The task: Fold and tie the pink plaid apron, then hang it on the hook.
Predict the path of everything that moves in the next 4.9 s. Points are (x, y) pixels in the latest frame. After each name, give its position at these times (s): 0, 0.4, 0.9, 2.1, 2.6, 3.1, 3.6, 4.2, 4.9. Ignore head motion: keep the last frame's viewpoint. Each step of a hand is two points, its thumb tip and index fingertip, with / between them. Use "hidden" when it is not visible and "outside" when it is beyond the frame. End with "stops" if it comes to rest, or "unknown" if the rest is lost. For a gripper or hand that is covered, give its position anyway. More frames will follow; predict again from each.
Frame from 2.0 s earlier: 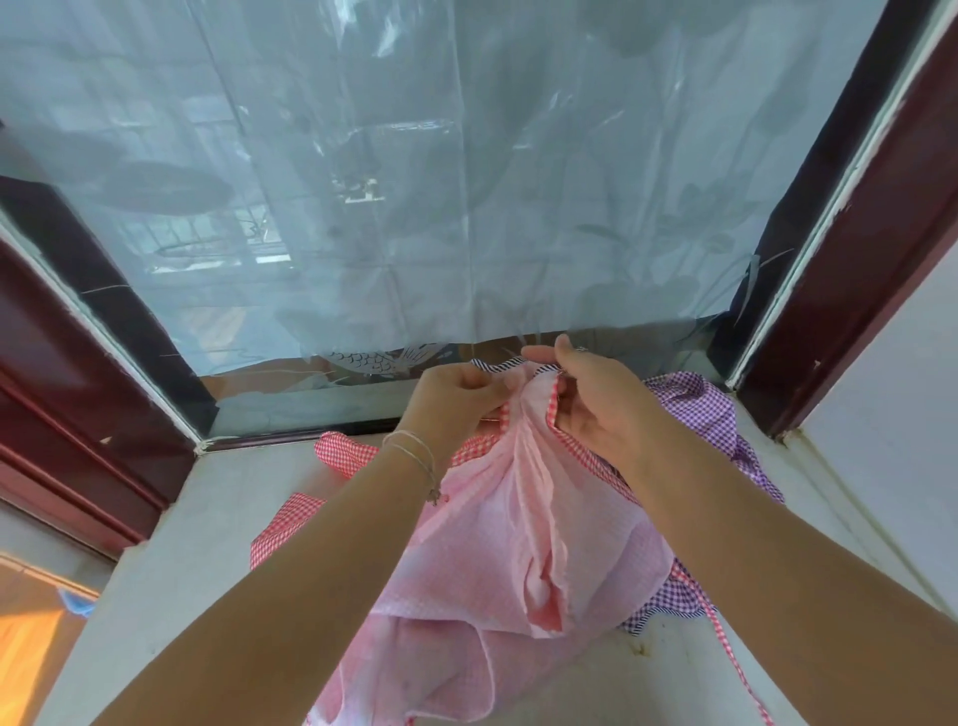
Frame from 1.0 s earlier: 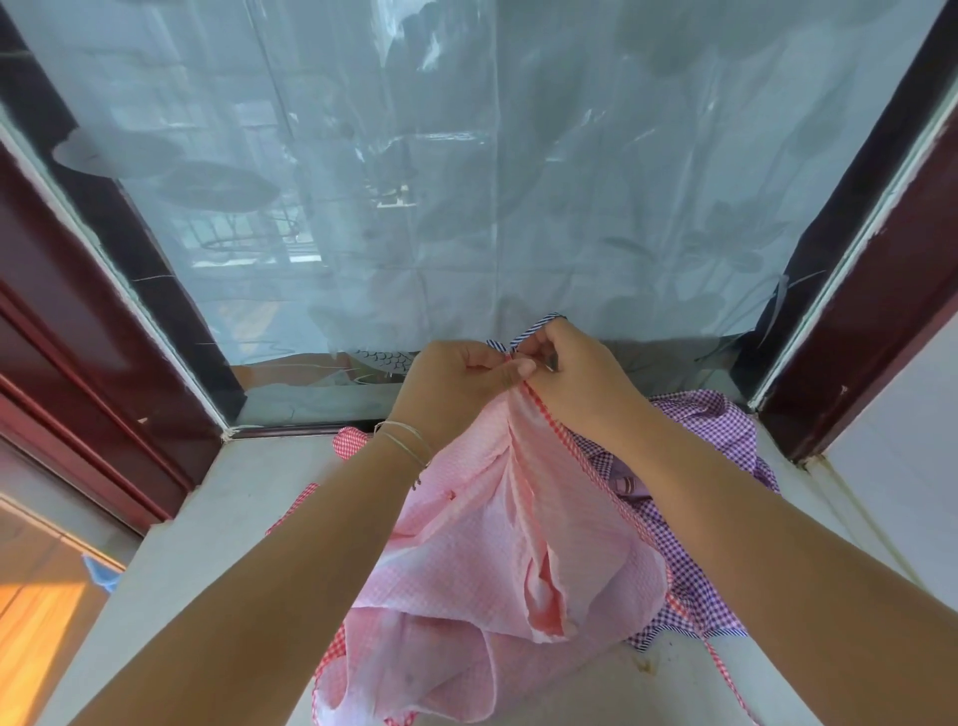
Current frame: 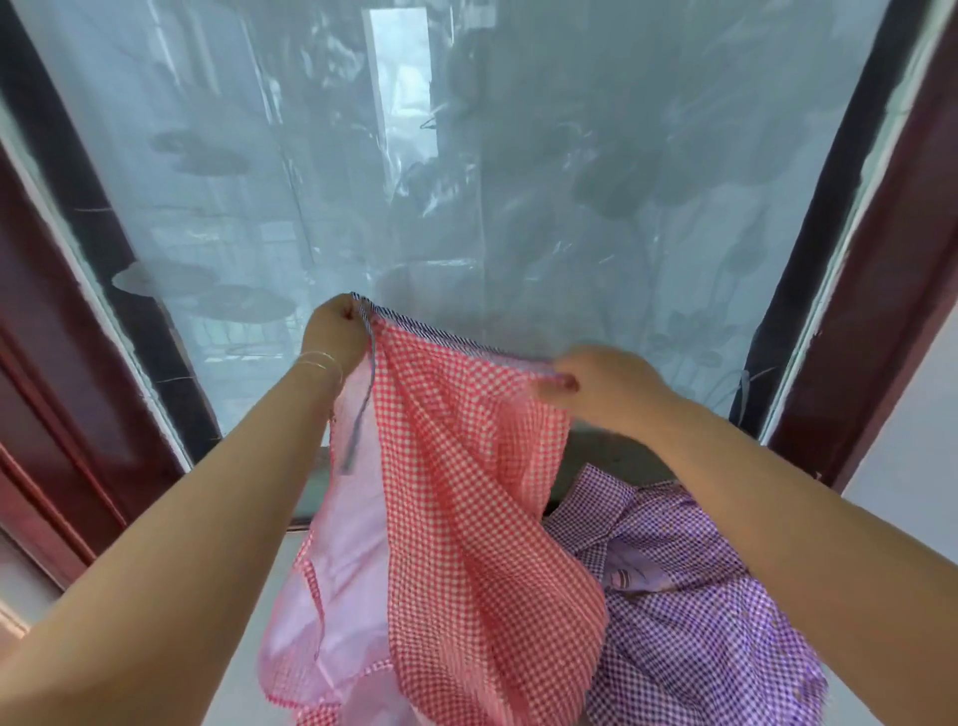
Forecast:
pink plaid apron: (449, 539) (521, 551) (513, 591) (520, 593) (521, 586) (529, 530) (531, 520) (520, 545) (519, 611)
left hand: (358, 314)/(373, 323) (453, 355)/(458, 367) (536, 389)/(547, 395) (536, 420)/(530, 427) (547, 445)/(543, 457) (444, 448)/(441, 457) (440, 491)/(431, 509) (412, 473)/(421, 470) (523, 453)/(531, 467)
right hand: (527, 394)/(568, 406) (623, 329)/(628, 308) (523, 402)/(546, 408) (555, 402)/(556, 402) (569, 397)/(569, 400) (627, 318)/(623, 323) (669, 308)/(667, 315) (695, 377)/(693, 376) (526, 482)/(542, 487)

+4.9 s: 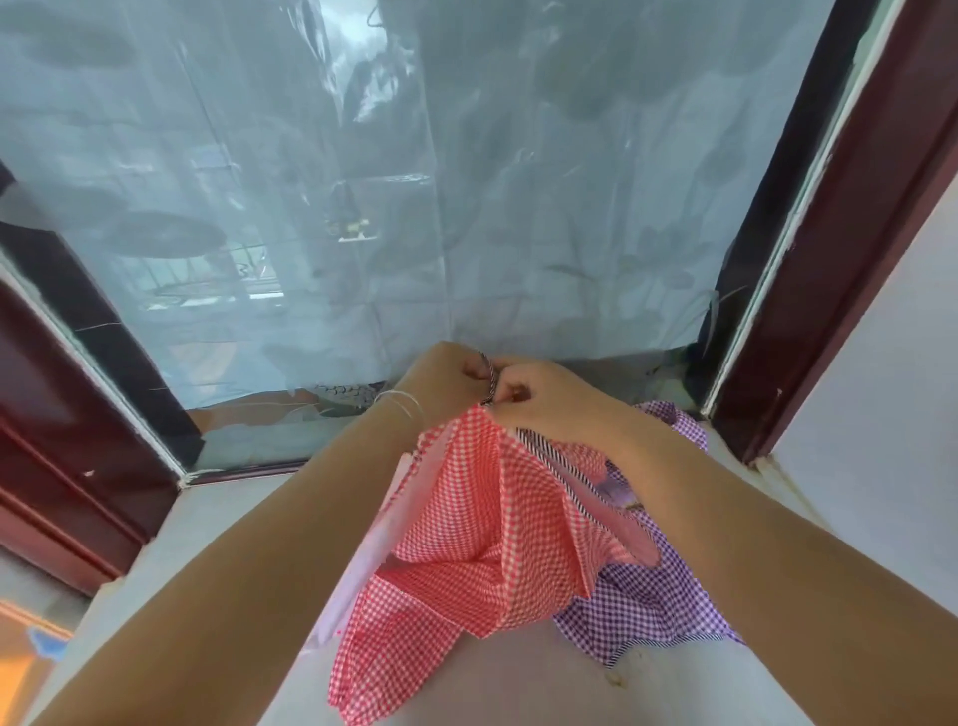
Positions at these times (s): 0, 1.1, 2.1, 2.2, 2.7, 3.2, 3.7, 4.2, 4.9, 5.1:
pink plaid apron: (479, 546) (488, 541) (494, 540) (494, 540) (498, 540) (500, 533) (498, 516) (487, 496) (480, 497) (478, 495)
left hand: (481, 388)/(489, 403) (448, 412)/(451, 423) (472, 404)/(453, 409) (476, 414)/(484, 387) (508, 410)/(492, 392) (487, 393)/(500, 401) (468, 392)/(458, 412) (308, 448)/(353, 464) (391, 445)/(402, 442) (387, 482)/(405, 476)
right hand: (484, 418)/(500, 423) (519, 388)/(523, 395) (521, 409)/(518, 412) (521, 408)/(518, 411) (532, 414)/(524, 417) (543, 401)/(535, 407) (567, 335)/(558, 339) (607, 296)/(596, 296) (576, 295)/(567, 297) (575, 296)/(569, 296)

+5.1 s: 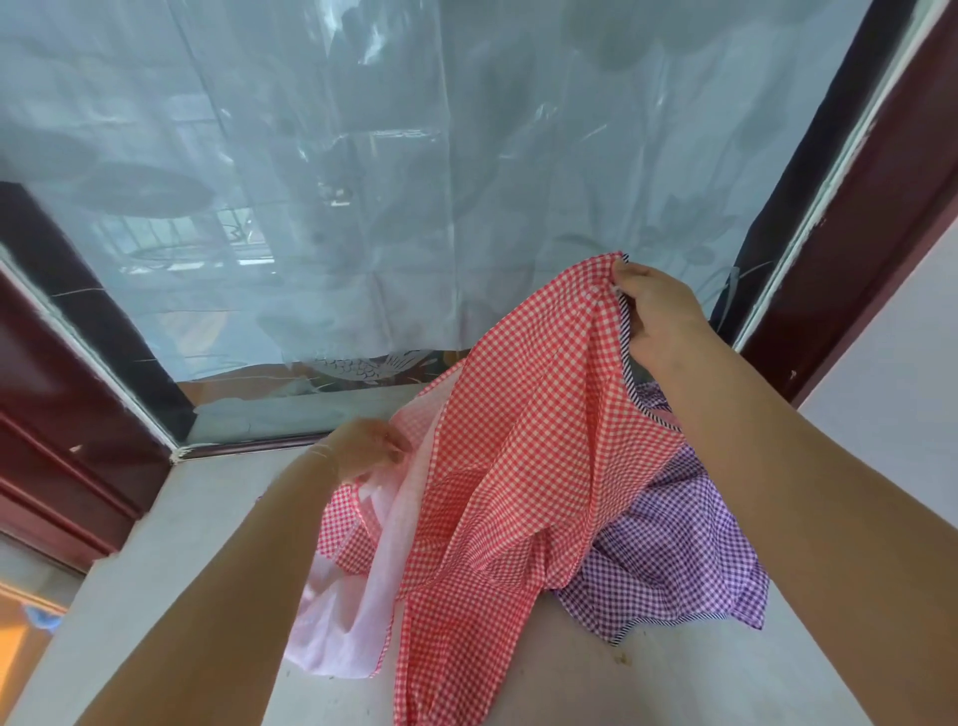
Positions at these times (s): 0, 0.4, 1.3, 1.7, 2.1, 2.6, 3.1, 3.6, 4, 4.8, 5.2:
pink plaid apron: (494, 479) (489, 491) (505, 499) (517, 492) (523, 481) (520, 506) (511, 541) (508, 549) (509, 534) (513, 556) (518, 557)
left hand: (396, 462)/(414, 456) (441, 454)/(404, 475) (378, 460)/(386, 464) (367, 427)/(375, 443) (383, 365)/(398, 365) (405, 405)/(399, 416) (493, 386)/(489, 398) (492, 417)/(497, 400) (473, 403)/(478, 385) (450, 350)/(443, 355) (519, 442)/(521, 444)
right hand: (605, 268)/(598, 269) (590, 269)/(582, 270) (666, 309)/(661, 307) (710, 323)/(701, 325) (741, 335)/(732, 331) (730, 338)/(736, 351) (508, 412)/(520, 414) (516, 419)/(526, 429) (525, 393)/(533, 403) (536, 437)/(534, 441) (545, 436)/(544, 439)

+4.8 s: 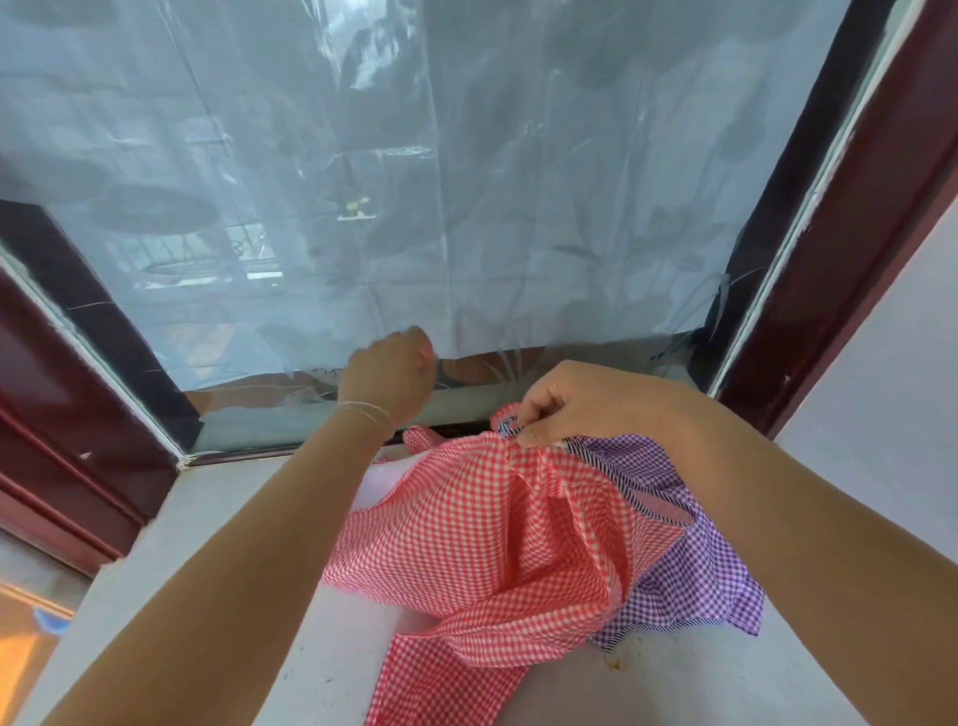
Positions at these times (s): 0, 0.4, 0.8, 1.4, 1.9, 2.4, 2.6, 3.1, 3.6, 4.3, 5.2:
pink plaid apron: (494, 554) (498, 554) (495, 550) (502, 535) (505, 528) (507, 525) (500, 508) (500, 500) (493, 509) (479, 520) (468, 522)
left hand: (437, 356)/(431, 362) (502, 444)/(504, 446) (511, 448)/(520, 452) (526, 427)/(512, 431) (490, 411)/(502, 432) (528, 393)/(470, 417) (521, 368)/(467, 391) (484, 385)/(503, 366) (498, 427)/(516, 398) (479, 403)/(464, 394) (468, 419)/(474, 405)
right hand: (513, 437)/(513, 442) (523, 437)/(522, 440) (520, 427)/(518, 432) (527, 408)/(528, 414) (518, 404)/(519, 405) (529, 393)/(526, 391) (529, 364)/(527, 361) (529, 351)/(524, 347) (503, 368)/(499, 368) (491, 378)/(483, 375) (483, 380)/(481, 380)

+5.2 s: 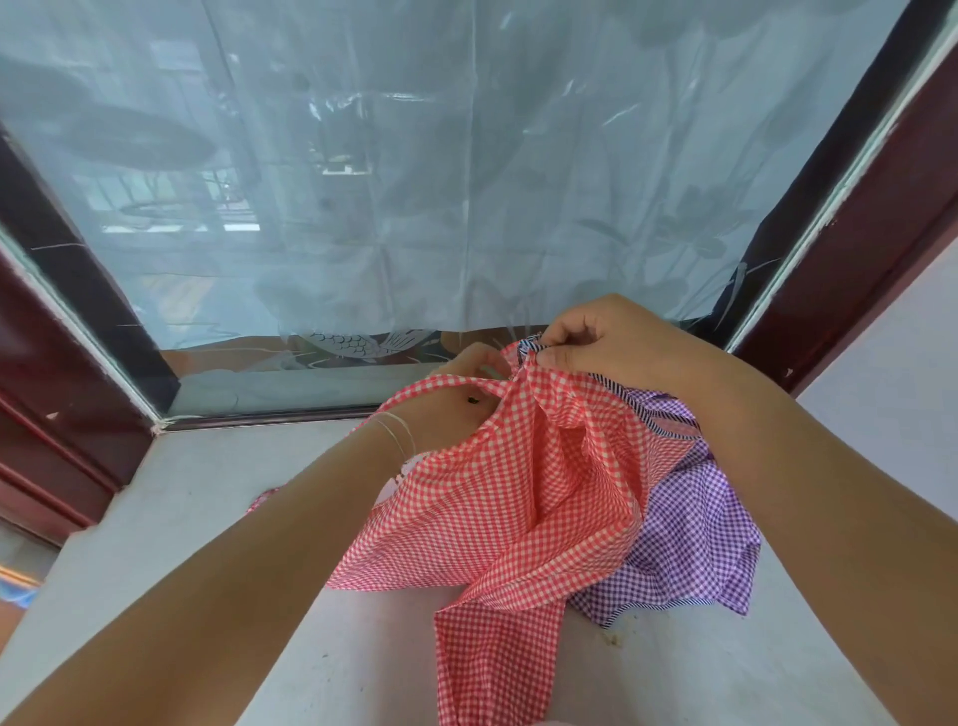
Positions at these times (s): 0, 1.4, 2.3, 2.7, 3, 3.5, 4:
pink plaid apron: (509, 509) (521, 464) (559, 383) (582, 385) (567, 387) (536, 384) (513, 389)
left hand: (504, 400)/(515, 386) (439, 363)/(450, 367) (496, 304)/(457, 294) (498, 262)/(497, 286) (381, 299)/(383, 298) (356, 314)/(374, 325) (336, 329)/(337, 337)
right hand: (533, 360)/(531, 360) (572, 277)/(572, 283) (609, 98)/(604, 108) (610, 135)/(611, 145) (641, 154)/(638, 168) (632, 184)/(628, 192) (612, 183)/(610, 193)

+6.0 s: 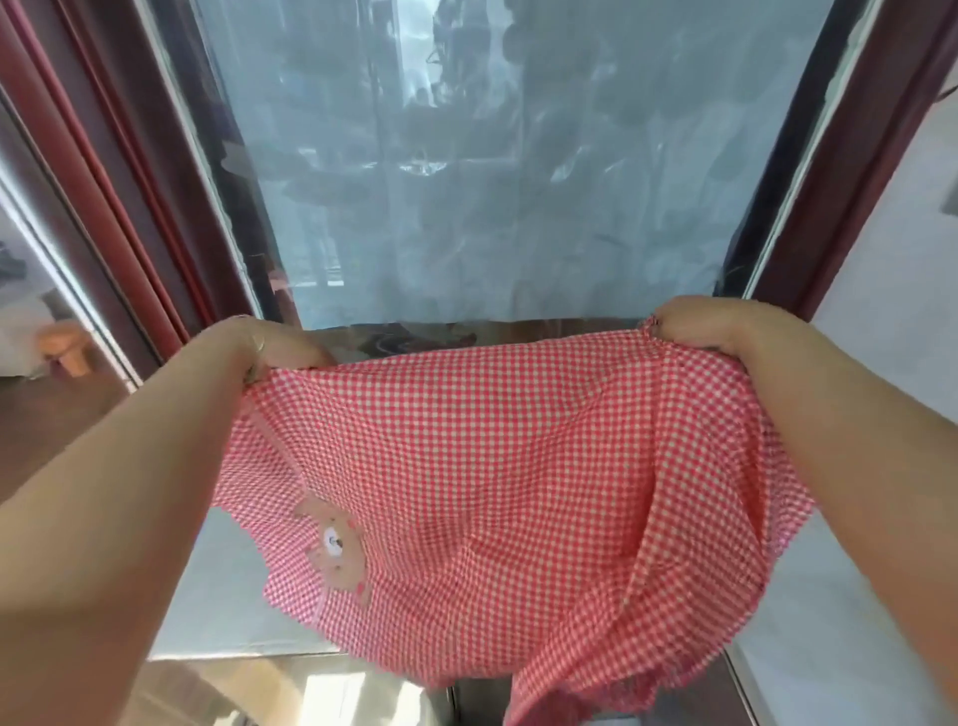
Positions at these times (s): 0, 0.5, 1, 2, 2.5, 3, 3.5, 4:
pink plaid apron: hidden (471, 516) (463, 501) (456, 485) (437, 489) (434, 476) (441, 477) (472, 472)

